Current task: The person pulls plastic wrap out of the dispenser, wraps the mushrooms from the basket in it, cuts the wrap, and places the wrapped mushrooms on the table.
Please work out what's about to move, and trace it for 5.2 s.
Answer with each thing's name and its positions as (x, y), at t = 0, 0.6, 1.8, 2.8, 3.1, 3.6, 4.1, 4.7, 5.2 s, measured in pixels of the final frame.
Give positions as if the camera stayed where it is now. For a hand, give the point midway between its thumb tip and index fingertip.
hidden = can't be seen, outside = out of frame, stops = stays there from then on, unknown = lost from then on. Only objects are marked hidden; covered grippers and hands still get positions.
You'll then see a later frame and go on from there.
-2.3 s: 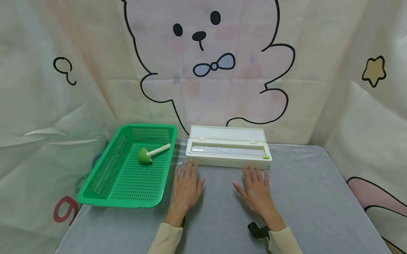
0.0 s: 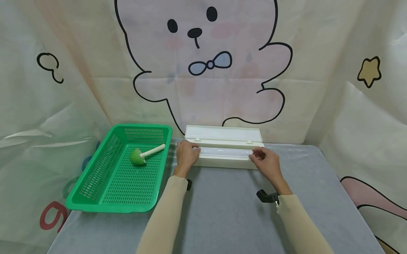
clear plastic wrap: (225, 152) (224, 151) (223, 149) (225, 144) (226, 142) (226, 138) (228, 134) (229, 131) (230, 147)
left hand: (202, 147) (198, 142) (196, 137) (194, 129) (194, 126) (193, 119) (193, 112) (192, 109) (193, 137)
right hand: (255, 154) (255, 152) (251, 154) (260, 138) (262, 134) (266, 127) (272, 119) (280, 116) (280, 149)

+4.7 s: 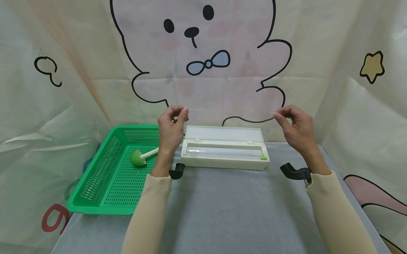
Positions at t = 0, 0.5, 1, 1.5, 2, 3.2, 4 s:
clear plastic wrap: (228, 131) (228, 148) (228, 169) (227, 185) (227, 190) stops
left hand: (189, 109) (191, 138) (195, 171) (197, 199) (198, 213) (205, 193) (150, 139)
right hand: (279, 115) (280, 149) (271, 186) (263, 209) (262, 218) (256, 200) (256, 200)

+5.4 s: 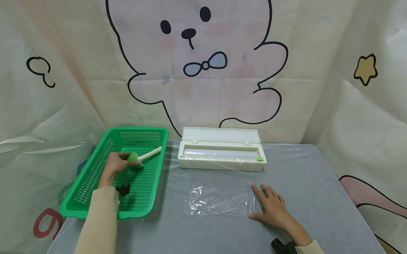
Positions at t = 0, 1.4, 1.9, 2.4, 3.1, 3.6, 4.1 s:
green-capped toy mushroom: (143, 157) (164, 141) (213, 166) (221, 183) stops
left hand: (135, 158) (158, 143) (207, 167) (218, 184) (211, 183) (201, 208) (195, 202)
right hand: (253, 202) (253, 202) (253, 202) (254, 202) (255, 202) (257, 211) (260, 204)

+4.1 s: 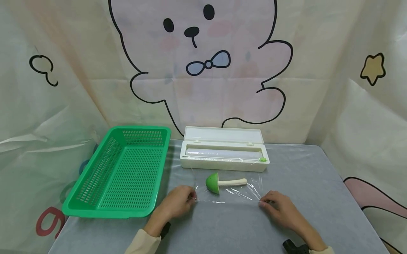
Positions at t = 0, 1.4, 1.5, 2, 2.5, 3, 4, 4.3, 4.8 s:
green-capped toy mushroom: (223, 183) (222, 175) (222, 175) (222, 175) (223, 165) (224, 154) (224, 143) stops
clear plastic wrap: (228, 188) (226, 174) (226, 174) (227, 174) (227, 162) (228, 154) (229, 143) (230, 140) (231, 139)
left hand: (197, 202) (198, 165) (196, 164) (199, 163) (198, 152) (198, 143) (196, 129) (196, 127) (195, 125)
right hand: (263, 205) (259, 169) (260, 169) (260, 167) (261, 156) (262, 146) (267, 132) (269, 130) (273, 128)

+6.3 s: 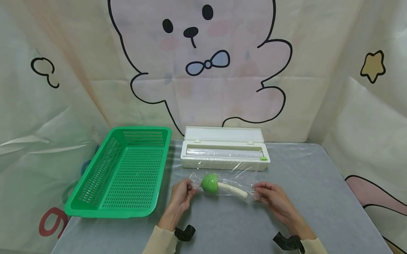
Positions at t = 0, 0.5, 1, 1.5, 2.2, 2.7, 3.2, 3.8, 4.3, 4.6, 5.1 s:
green-capped toy mushroom: (221, 186) (222, 186) (224, 181) (225, 175) (225, 159) (228, 143) (228, 131) (225, 148) (225, 170) (224, 169) (222, 169)
clear plastic wrap: (226, 183) (226, 183) (226, 179) (227, 174) (227, 159) (230, 143) (231, 133) (230, 150) (229, 172) stops
left hand: (194, 184) (197, 180) (207, 177) (207, 170) (205, 157) (207, 142) (209, 132) (205, 147) (207, 172) (205, 176) (209, 172)
right hand: (258, 188) (249, 192) (248, 185) (246, 179) (249, 160) (254, 141) (258, 129) (258, 152) (254, 179) (248, 177) (247, 173)

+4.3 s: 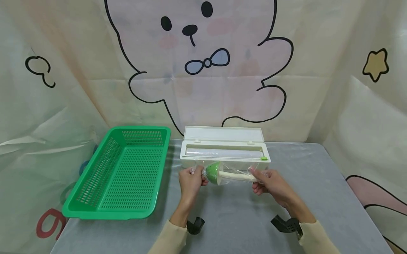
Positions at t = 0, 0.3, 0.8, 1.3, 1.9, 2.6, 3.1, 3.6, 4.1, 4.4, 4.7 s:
left hand: (206, 173) (205, 176) (209, 173) (207, 172) (208, 171) (210, 174) (209, 176) (204, 173) (212, 160) (229, 154) (254, 153)
right hand: (255, 179) (248, 177) (247, 173) (248, 172) (249, 172) (246, 174) (247, 177) (262, 171) (263, 156) stops

